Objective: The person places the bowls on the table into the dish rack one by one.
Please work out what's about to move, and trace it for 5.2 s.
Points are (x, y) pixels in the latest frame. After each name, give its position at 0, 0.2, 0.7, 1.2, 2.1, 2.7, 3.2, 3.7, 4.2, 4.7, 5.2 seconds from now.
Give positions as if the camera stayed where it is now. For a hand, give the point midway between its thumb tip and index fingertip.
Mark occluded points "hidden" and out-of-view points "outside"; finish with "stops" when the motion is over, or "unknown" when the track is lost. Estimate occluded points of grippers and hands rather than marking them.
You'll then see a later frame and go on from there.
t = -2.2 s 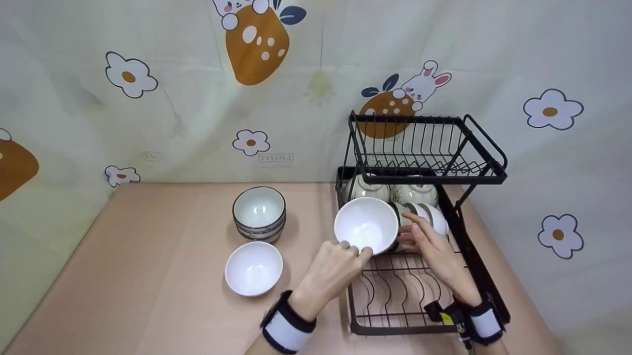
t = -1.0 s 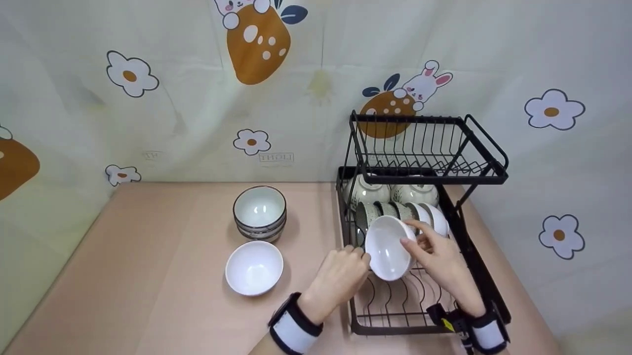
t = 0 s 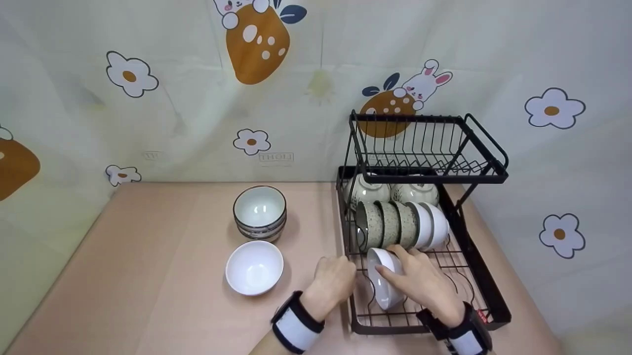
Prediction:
white bowl: (255, 267) (255, 267) (255, 267) (255, 267) (255, 267) (255, 266) (300, 243) (352, 227) (380, 230) (387, 232) (406, 232)
left hand: (343, 282) (344, 283) (346, 283) (320, 271) (283, 260) (284, 260) (303, 258) (339, 252) (361, 260) (369, 264) (363, 257)
right hand: (377, 260) (375, 264) (379, 263) (384, 252) (392, 245) (392, 245) (392, 245) (397, 234) (405, 227) (407, 225) (422, 223)

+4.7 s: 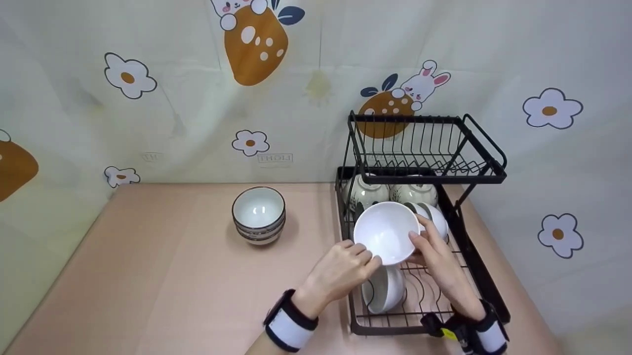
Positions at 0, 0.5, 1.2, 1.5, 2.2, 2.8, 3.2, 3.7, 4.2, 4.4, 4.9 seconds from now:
white bowl: (386, 233) (405, 232) (421, 248) (413, 262) (403, 281) (406, 284) (409, 284) stops
left hand: (368, 265) (362, 258) (347, 286) (347, 287) (346, 288) (346, 288) (346, 288) (320, 238) (281, 223) (275, 229) (269, 230)
right hand: (406, 225) (421, 223) (424, 235) (409, 244) (388, 261) (391, 265) (395, 259) (399, 253) stops

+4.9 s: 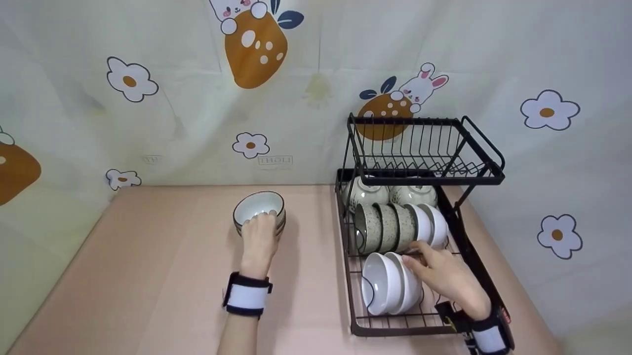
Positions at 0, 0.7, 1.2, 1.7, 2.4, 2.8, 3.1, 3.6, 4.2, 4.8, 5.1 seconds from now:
pale green bowl with dark rim: (259, 210) (264, 206) (302, 196) (347, 212) (380, 228) (393, 238) (397, 240) (404, 240) (435, 239) (434, 260) (426, 272)
left hand: (269, 231) (266, 226) (298, 222) (332, 239) (363, 256) (375, 265) (379, 268) (386, 268) (353, 261) (347, 280) (347, 281)
right hand: (400, 254) (402, 252) (402, 246) (401, 234) (409, 227) (412, 228) (411, 228) (423, 224) (449, 223) (436, 239) (421, 251)

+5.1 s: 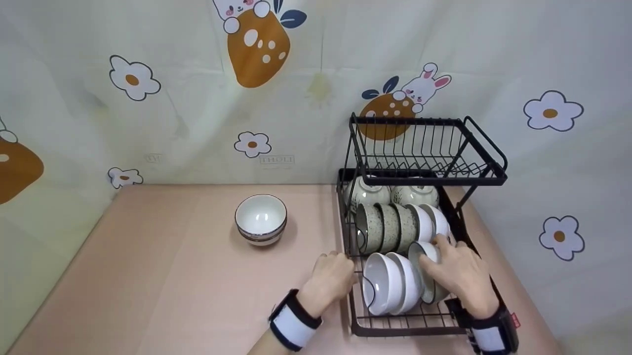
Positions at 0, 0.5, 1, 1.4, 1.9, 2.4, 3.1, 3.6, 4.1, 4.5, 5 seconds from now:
pale green bowl with dark rim: (428, 272) (424, 280) (425, 285) (427, 285) stops
cream bowl with thin brown rim: (261, 217) (261, 217) (261, 217) (261, 217) (261, 217) (261, 217) (261, 217) (261, 215) (261, 216) (263, 213) (288, 198)
left hand: (348, 281) (347, 281) (348, 282) (348, 283) (339, 267) (301, 230) (272, 236) (271, 236) (267, 236) (267, 232) (280, 225)
right hand: (422, 251) (408, 257) (406, 260) (406, 255) (413, 244) stops

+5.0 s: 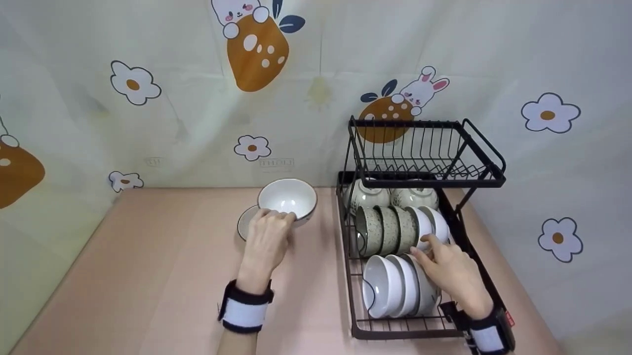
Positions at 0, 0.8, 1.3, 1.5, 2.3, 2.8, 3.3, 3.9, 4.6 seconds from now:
cream bowl with thin brown rim: (287, 201) (369, 226) (393, 242) (398, 245) (406, 250) (416, 247) (430, 245) (447, 242) (456, 256)
left hand: (280, 228) (351, 257) (371, 271) (376, 274) (386, 279) (376, 261) (335, 257) (327, 275) (348, 282)
right hand: (412, 248) (406, 235) (416, 231) (419, 229) (421, 225) (430, 225) (447, 220) (466, 219) (461, 229)

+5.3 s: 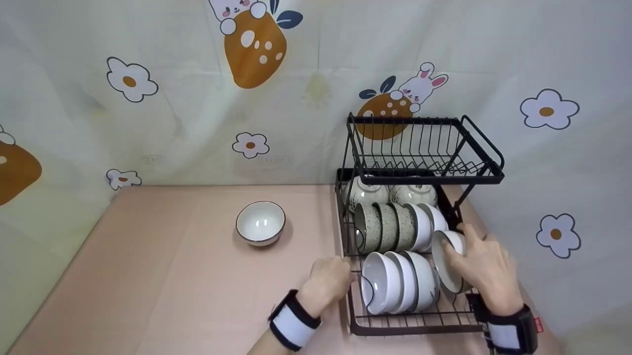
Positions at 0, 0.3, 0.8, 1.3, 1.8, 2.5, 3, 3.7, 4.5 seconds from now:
cream bowl with thin brown rim: (450, 261) (435, 263) (434, 272) (436, 280) (437, 282) (441, 284) stops
left hand: (346, 280) (345, 279) (346, 279) (347, 278) (347, 279) (343, 272) (286, 228) (270, 241) (277, 237)
right hand: (447, 235) (427, 243) (415, 246) (414, 249) (415, 251) (428, 241) (427, 241) (424, 245) (421, 246)

